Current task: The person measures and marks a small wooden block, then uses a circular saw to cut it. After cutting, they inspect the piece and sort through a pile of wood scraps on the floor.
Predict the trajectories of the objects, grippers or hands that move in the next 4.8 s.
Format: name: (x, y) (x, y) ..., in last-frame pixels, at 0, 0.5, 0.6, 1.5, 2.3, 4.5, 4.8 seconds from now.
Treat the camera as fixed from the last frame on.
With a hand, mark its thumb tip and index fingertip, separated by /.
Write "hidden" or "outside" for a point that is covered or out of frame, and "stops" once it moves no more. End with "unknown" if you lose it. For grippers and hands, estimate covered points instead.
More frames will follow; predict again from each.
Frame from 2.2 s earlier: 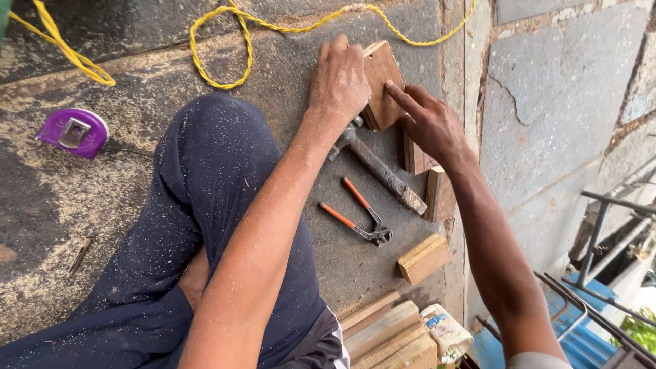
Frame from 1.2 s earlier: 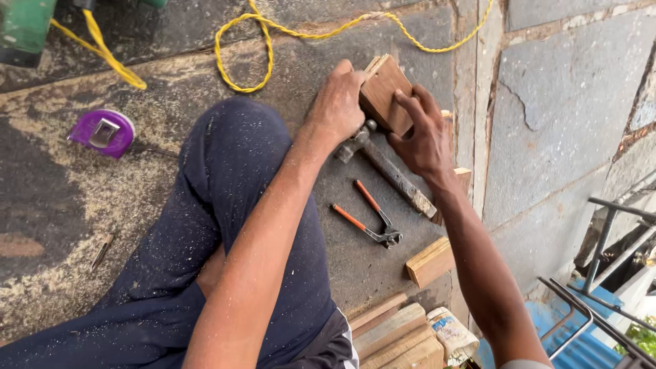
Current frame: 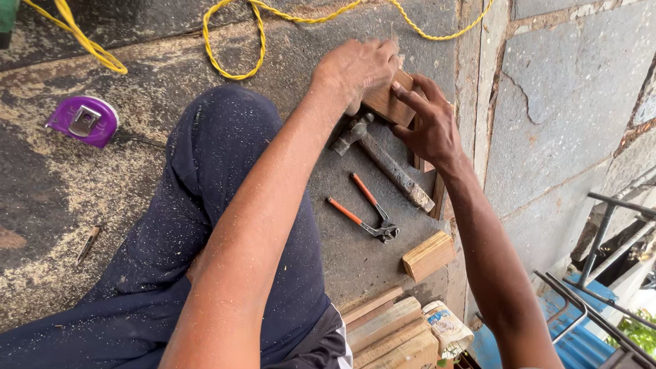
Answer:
thick plywood block: (391, 94) (390, 99) (391, 99) (397, 93) (394, 77) (422, 84) (422, 84)
left hand: (344, 93)/(378, 54) (350, 91)/(371, 60) (348, 95)/(370, 60) (374, 70)/(367, 60) (380, 70)/(351, 38) unknown
right hand: (394, 128)/(394, 91) (389, 131)/(390, 94) (391, 132)/(392, 96) (389, 134)/(399, 89) (410, 93)/(430, 55) (465, 172)/(483, 161) (461, 166)/(483, 163)

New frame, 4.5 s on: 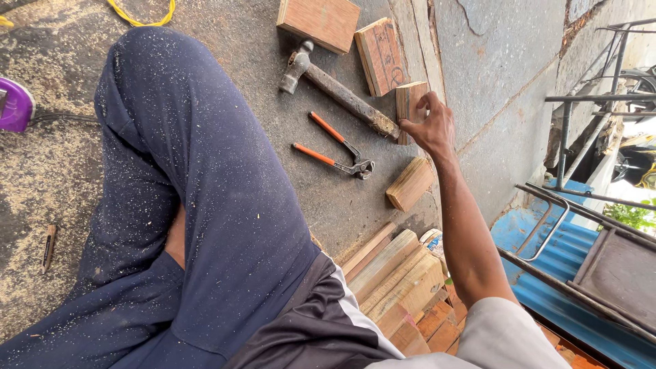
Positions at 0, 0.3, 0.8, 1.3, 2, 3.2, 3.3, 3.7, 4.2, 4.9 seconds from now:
flat rectangular wood block with a hole: hidden hidden hidden hidden outside outside outside (401, 222) outside outside
right hand: (405, 125)/(420, 110) (400, 119)/(421, 112) (422, 143)/(443, 138) (391, 179)/(415, 178) (351, 170)/(367, 161) outside outside (407, 243)/(378, 189) outside outside

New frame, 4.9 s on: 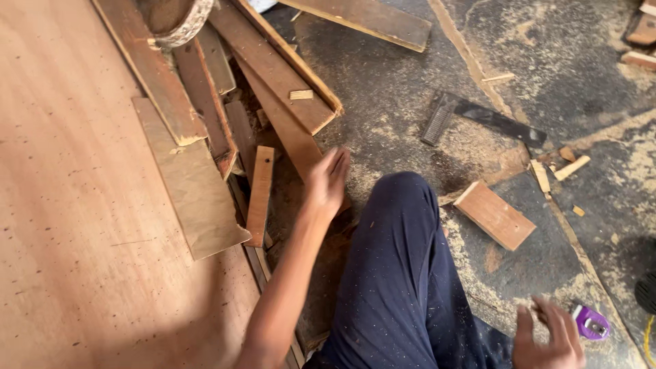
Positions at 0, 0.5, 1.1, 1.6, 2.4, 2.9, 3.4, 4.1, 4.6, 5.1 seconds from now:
brown plywood plank with printed lettering: (275, 68) (215, 67) (190, 88) (278, 89) (216, 66) (198, 71) (283, 73) stops
wide tan plywood offcut with a notched corner: (193, 184) (193, 184) (193, 184) (193, 184) (193, 184) (193, 184) (198, 172) (199, 177) (209, 157) (185, 175)
plank with a yellow varnished face: (152, 70) (152, 70) (152, 70) (152, 70) (152, 70) (152, 70) (152, 70) (152, 70) (173, 94) (181, 83)
narrow plank with a splintered edge: (290, 53) (290, 53) (290, 53) (290, 53) (252, 76) (248, 77) (302, 60) stops
left hand: (328, 154)/(334, 151) (223, 114)/(229, 112) (192, 122)/(204, 117) (355, 138)/(358, 125) (221, 117)/(246, 106) (226, 153)/(218, 114) (244, 190)/(228, 181) (234, 227)/(225, 229) (257, 215)/(245, 212) (205, 223)/(202, 221)
right hand: (525, 307)/(536, 306) (538, 308)/(549, 308) (546, 311)/(548, 305) (549, 306)/(551, 302) (561, 311)/(559, 306) (559, 313)/(557, 305) (560, 302)/(557, 298) (553, 292)/(548, 287) (549, 292)/(548, 287) (541, 292)/(540, 287)

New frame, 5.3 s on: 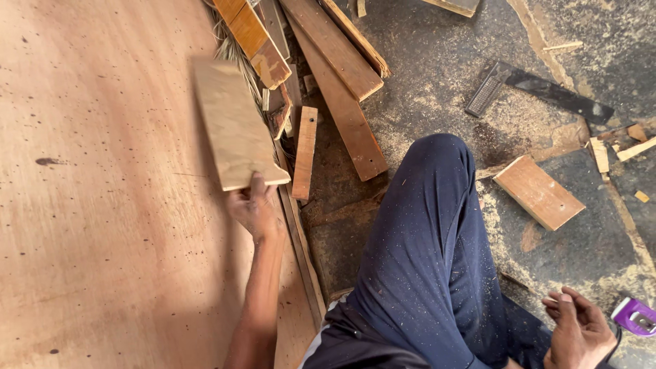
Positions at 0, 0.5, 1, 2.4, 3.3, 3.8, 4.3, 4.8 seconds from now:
brown plywood plank with printed lettering: (335, 46) (335, 46) (335, 46) (335, 46) (332, 29) (319, 36) (335, 78) (335, 78)
wide tan plywood offcut with a notched corner: (236, 125) (204, 37) (221, 41) stops
plank with a yellow varnished face: (251, 39) (251, 39) (263, 17) (241, 9) stops
short narrow wood strip with a hole: (304, 153) (304, 153) (304, 153) (332, 142) (333, 162) stops
long thick plywood plank: (453, 6) (453, 6) (453, 6) (453, 6) (453, 6) (453, 6) outside (518, 22)
left hand: (257, 174)/(252, 172) (202, 77)/(186, 74) (258, 110)/(261, 118) (366, 167)/(344, 159) (370, 98)/(392, 69) (386, 117)/(392, 100) outside (462, 77)/(479, 83)
right hand: (564, 300)/(565, 295) (572, 301)/(572, 294) (582, 301)/(581, 296) (559, 291)/(561, 284) (552, 291)/(556, 285) (553, 297)/(558, 293) (555, 314)/(560, 315) (556, 304)/(556, 302)

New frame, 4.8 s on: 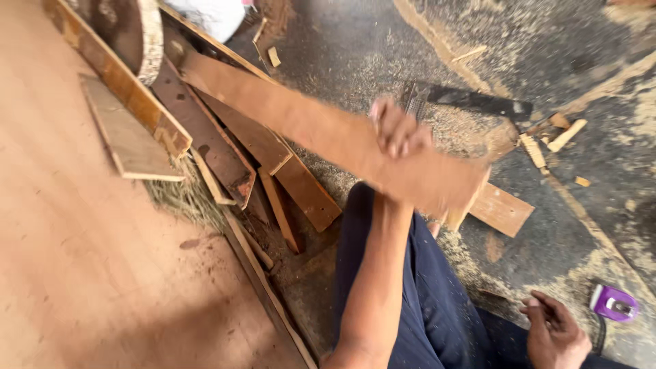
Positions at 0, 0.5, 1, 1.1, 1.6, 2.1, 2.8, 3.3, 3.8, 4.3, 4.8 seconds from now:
long thick plywood plank: (333, 133) (341, 160) (331, 162) (332, 161) (328, 164) (326, 166) (325, 169) (316, 209) (232, 250) (168, 114) (146, 148)
left hand: (360, 122)/(375, 128) (389, 146)/(420, 115) (376, 146)/(423, 109) (384, 142)/(424, 111) (371, 151)/(421, 111) (366, 153)/(417, 110) (364, 155)/(418, 110) (364, 173)/(373, 200) (328, 241)/(344, 271) (176, 136)/(193, 142) (209, 135)/(203, 130)
right hand: (534, 301)/(535, 298) (552, 327)/(553, 319) (539, 322)/(543, 315) (538, 321)/(542, 314) (536, 315)/(538, 309) (536, 312)/(538, 306) (533, 314)/(534, 307) (538, 316)/(540, 310) (527, 301)/(528, 296) stops

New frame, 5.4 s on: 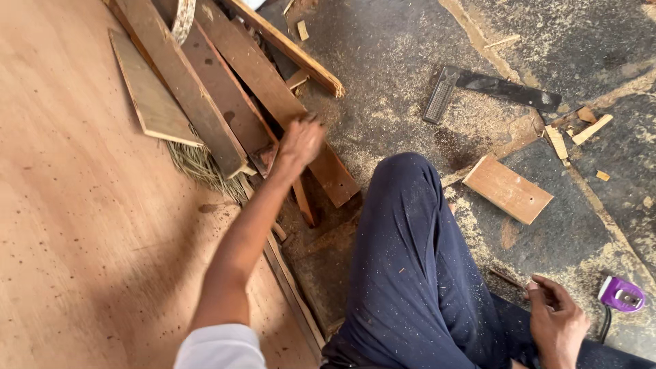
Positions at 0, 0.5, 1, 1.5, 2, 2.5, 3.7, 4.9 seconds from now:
brown plywood plank with printed lettering: (251, 67) (249, 67) (247, 70) (227, 63) (152, 19) (118, 18) (92, 20) (244, 64)
left hand: (312, 132)/(315, 132) (292, 157)/(297, 150) (281, 159)/(293, 143) (254, 117)/(260, 105) (83, 27)/(80, 1) (13, 25)/(3, 5) outside (241, 111)/(226, 109)

